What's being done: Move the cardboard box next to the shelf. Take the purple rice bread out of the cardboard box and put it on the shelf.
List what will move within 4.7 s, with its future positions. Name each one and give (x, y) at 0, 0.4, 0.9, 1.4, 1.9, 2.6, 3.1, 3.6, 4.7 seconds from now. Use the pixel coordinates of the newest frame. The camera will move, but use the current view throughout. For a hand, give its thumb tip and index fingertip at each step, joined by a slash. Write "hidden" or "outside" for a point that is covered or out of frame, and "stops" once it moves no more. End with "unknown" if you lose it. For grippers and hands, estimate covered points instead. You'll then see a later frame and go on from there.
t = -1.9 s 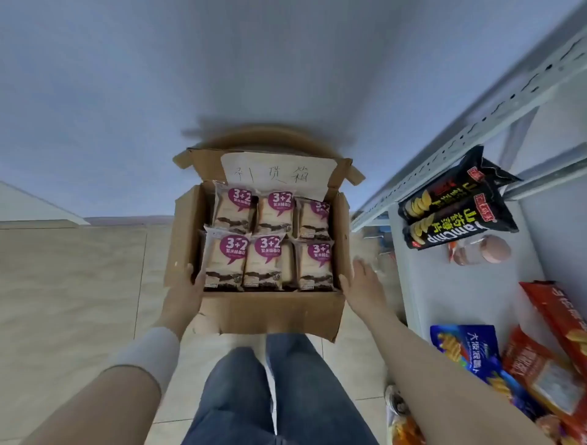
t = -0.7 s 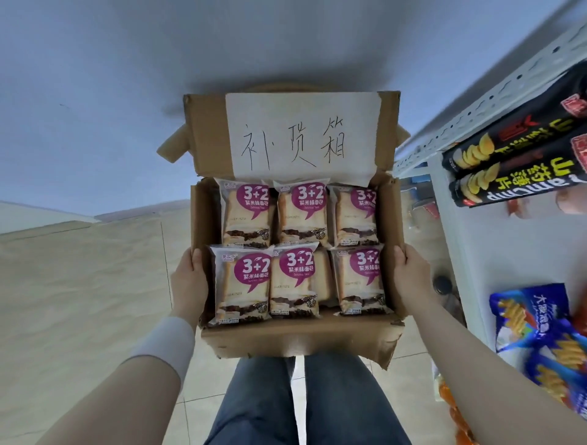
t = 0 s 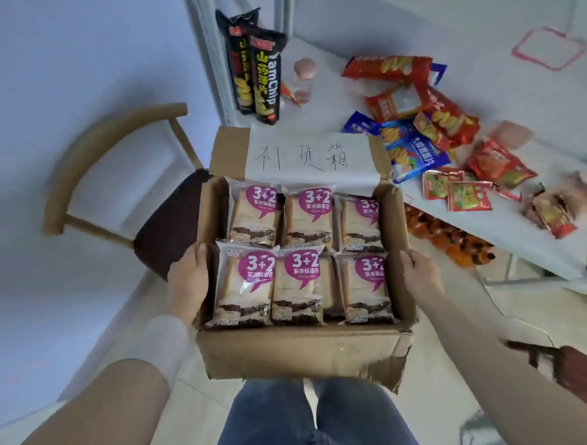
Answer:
open cardboard box with handwritten label: (303, 257) (491, 339) outside outside outside outside stops
purple 3+2 rice bread pack: (245, 285) (440, 337) outside outside outside outside outside outside outside
purple 3+2 rice bread pack: (298, 285) (480, 367) outside outside outside outside outside outside outside
purple 3+2 rice bread pack: (254, 214) (480, 275) outside outside outside outside stops
purple 3+2 rice bread pack: (366, 287) (556, 420) outside outside outside outside stops
purple 3+2 rice bread pack: (308, 216) (535, 310) outside outside outside outside stops
purple 3+2 rice bread pack: (360, 222) outside outside outside outside outside stops
left hand: (201, 242)/(203, 241) (408, 268)/(394, 264) outside outside outside outside outside outside outside
right hand: (403, 251)/(399, 262) outside outside outside outside outside outside outside outside

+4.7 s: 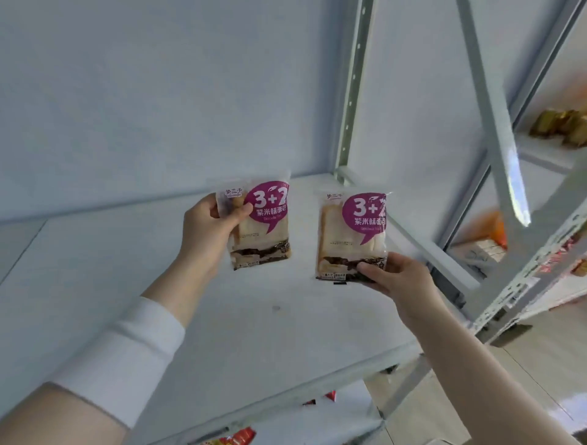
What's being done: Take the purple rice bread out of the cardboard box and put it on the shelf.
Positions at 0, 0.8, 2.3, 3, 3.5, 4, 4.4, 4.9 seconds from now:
purple 3+2 rice bread pack: (259, 223) (278, 157) hidden hidden hidden hidden hidden (275, 153)
purple 3+2 rice bread pack: (352, 236) (313, 159) hidden hidden hidden hidden hidden (310, 150)
left hand: (251, 204)/(248, 198) (274, 153)/(265, 150) outside outside outside outside outside (511, 438)/(490, 426)
right hand: (358, 269)/(360, 259) (317, 175)/(319, 169) outside outside outside outside outside outside

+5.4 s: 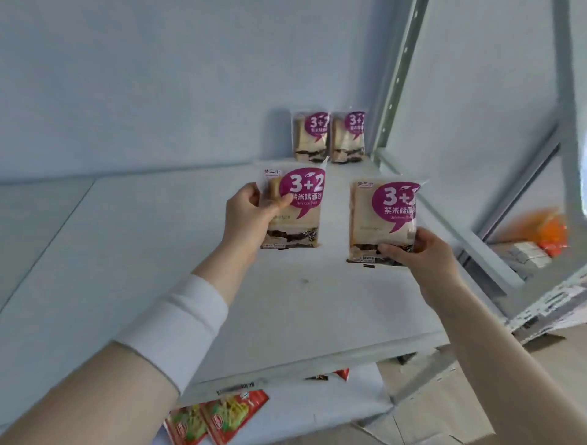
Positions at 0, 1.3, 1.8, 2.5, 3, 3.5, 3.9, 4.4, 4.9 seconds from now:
purple 3+2 rice bread pack: (293, 206) (312, 132) stops
purple 3+2 rice bread pack: (383, 222) (352, 133) stops
purple 3+2 rice bread pack: outside outside outside outside outside outside outside outside (394, 350)
purple 3+2 rice bread pack: outside outside outside outside outside outside outside outside (528, 421)
left hand: (292, 194)/(274, 202) (317, 170)/(305, 147) (461, 346)/(479, 307) outside outside outside outside outside (371, 310)/(361, 299)
right hand: (377, 250)/(390, 236) (355, 188)/(376, 161) (543, 413)/(563, 367) outside outside outside outside outside outside/(503, 427)

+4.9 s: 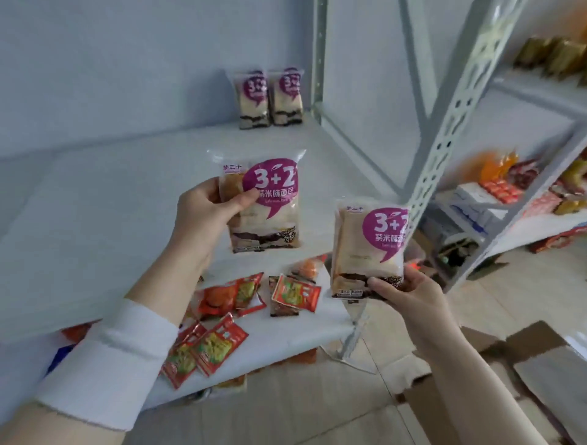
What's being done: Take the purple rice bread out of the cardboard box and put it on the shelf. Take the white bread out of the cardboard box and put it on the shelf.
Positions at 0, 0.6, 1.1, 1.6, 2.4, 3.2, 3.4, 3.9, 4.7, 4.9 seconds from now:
purple 3+2 rice bread pack: (262, 202) (249, 110) (252, 110) stops
purple 3+2 rice bread pack: (369, 250) (296, 110) (291, 108) stops
white bread in clear wrapper: hidden hidden hidden hidden (527, 418) (527, 418) (526, 419) (538, 424) (537, 368) (471, 292)
white bread in clear wrapper: hidden hidden hidden hidden outside outside outside outside outside (575, 395)
left hand: (259, 191)/(253, 184) (248, 106)/(241, 102) (250, 101)/(234, 100) (260, 169)/(255, 145) outside/(545, 420) (534, 417)/(522, 387) (535, 417)/(518, 390) (545, 421)/(533, 397) (550, 356)/(528, 347) (486, 276)/(457, 276)
right hand: (367, 284)/(371, 269) (296, 128)/(301, 123) (290, 121)/(303, 113) (304, 175)/(313, 147) outside outside outside outside outside outside/(581, 413)

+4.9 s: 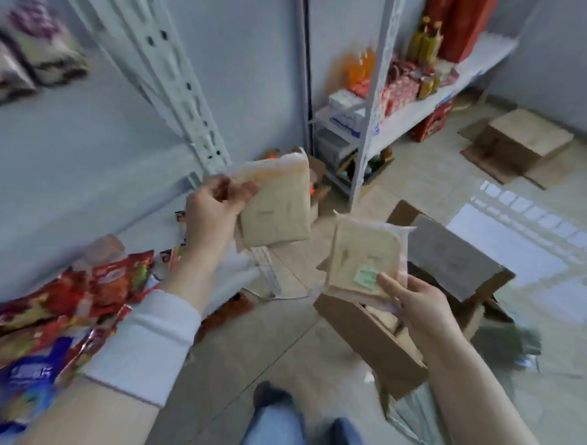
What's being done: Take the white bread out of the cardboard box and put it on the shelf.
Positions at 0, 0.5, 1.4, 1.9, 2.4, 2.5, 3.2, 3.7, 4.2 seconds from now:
white bread in clear wrapper: (273, 202) outside outside outside stops
white bread in clear wrapper: (365, 261) outside outside outside stops
white bread in clear wrapper: (384, 306) (384, 306) (384, 306) (384, 306) (384, 306) (384, 306) (384, 306) (390, 304) (386, 285)
white bread in clear wrapper: (412, 337) (412, 337) (412, 337) (412, 337) (412, 337) (412, 337) (412, 337) (413, 328) (418, 316)
left hand: (257, 181)/(245, 190) outside outside outside (109, 204)/(119, 169) (212, 238)/(223, 204) (390, 299)/(383, 282) (395, 293)/(382, 278) (390, 271)/(380, 264)
right hand: (378, 272)/(379, 272) outside outside outside (186, 227)/(195, 192) (288, 267)/(297, 237) (419, 331)/(437, 336) (411, 332)/(431, 349) (416, 319)/(427, 332)

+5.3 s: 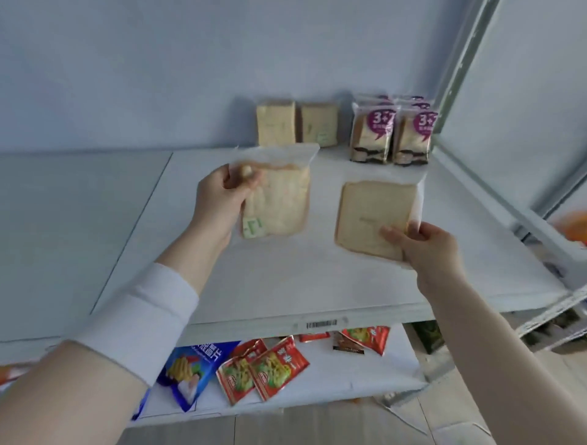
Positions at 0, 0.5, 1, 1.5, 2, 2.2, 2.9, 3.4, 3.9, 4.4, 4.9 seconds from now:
white bread in clear wrapper: (276, 197) (274, 136) (274, 131) stops
white bread in clear wrapper: (377, 218) (320, 135) (320, 132) (319, 127) stops
white bread in clear wrapper: outside outside outside outside outside outside outside outside outside (343, 211) (279, 139)
white bread in clear wrapper: outside outside outside outside outside outside outside outside outside (444, 243) (324, 142)
left hand: (261, 173)/(257, 172) (264, 125)/(260, 125) (266, 120)/(242, 111) (348, 209)/(360, 180) outside outside outside outside outside (333, 194)/(321, 189) (268, 131)/(263, 121)
right hand: (380, 228)/(392, 230) (323, 141)/(333, 144) (323, 142)/(346, 129) (403, 228)/(418, 195) outside outside outside outside outside (450, 267)/(459, 263) (328, 150)/(342, 145)

